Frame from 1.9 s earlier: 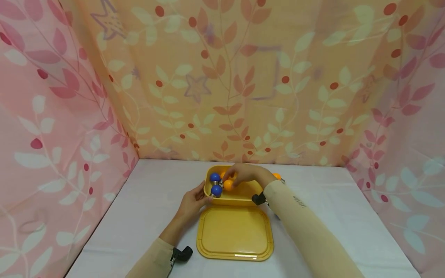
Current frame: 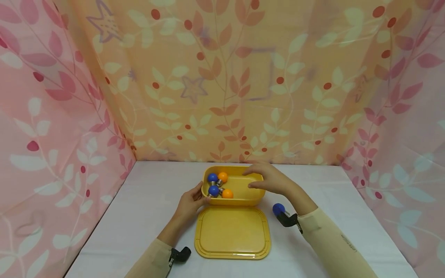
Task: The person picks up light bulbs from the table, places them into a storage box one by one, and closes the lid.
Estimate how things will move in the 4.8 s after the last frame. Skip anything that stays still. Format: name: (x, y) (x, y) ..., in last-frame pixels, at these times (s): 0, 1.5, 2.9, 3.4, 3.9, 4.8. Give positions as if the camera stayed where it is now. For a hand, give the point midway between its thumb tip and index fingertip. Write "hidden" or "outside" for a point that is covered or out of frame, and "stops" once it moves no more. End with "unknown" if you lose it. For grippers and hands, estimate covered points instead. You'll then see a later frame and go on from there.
blue light bulb: (280, 209) (280, 209) (278, 204) (274, 194) (266, 179) (247, 169)
right hand: (245, 181) (280, 197) (276, 204) (273, 193) (264, 179) (244, 168)

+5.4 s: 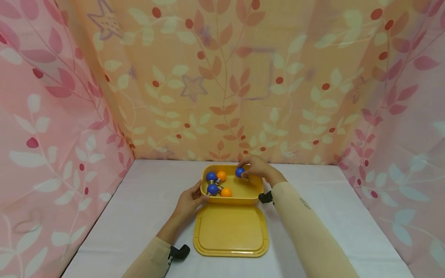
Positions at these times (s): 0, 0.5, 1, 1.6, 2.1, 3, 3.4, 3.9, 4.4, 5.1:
right hand: (238, 172) (237, 176) (238, 173) (251, 170) (260, 176) (278, 174) (279, 178) (278, 180) (276, 181) (281, 172)

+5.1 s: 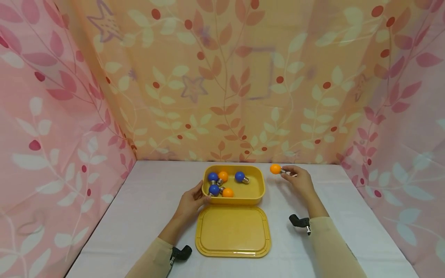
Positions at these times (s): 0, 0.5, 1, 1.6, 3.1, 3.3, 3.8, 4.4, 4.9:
orange light bulb: (277, 169) (272, 163) (256, 174) (239, 186) (246, 194) (252, 195) stops
right hand: (282, 172) (278, 162) (260, 171) (241, 181) (246, 189) (246, 188) (251, 185) (258, 186) (265, 189)

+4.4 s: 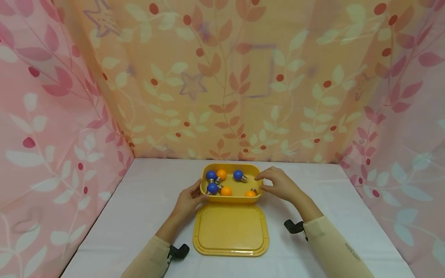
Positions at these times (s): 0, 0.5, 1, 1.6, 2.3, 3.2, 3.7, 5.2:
yellow box lid: (231, 229) (231, 229) (231, 229) (231, 229) (231, 229) (231, 229) (234, 223) (233, 204)
left hand: (203, 187) (203, 188) (200, 203) (198, 219) (197, 229) (197, 228) (195, 219) (195, 213)
right hand: (257, 185) (263, 188) (266, 204) (267, 217) (266, 229) (266, 227) (269, 221) (271, 213)

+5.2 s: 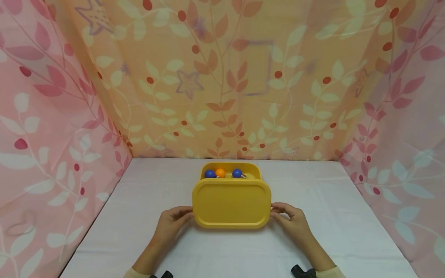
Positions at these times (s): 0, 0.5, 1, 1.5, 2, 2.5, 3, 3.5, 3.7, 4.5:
yellow box lid: (232, 203) (232, 204) (231, 205) (231, 206) (231, 204) (232, 199) (232, 192) (232, 190) (232, 189) (231, 186)
left hand: (193, 214) (191, 210) (190, 212) (190, 212) (191, 211) (192, 205) (195, 198) (197, 194) (197, 193) (197, 190)
right hand: (270, 212) (271, 209) (270, 212) (270, 212) (269, 213) (269, 207) (266, 200) (264, 197) (264, 196) (262, 192)

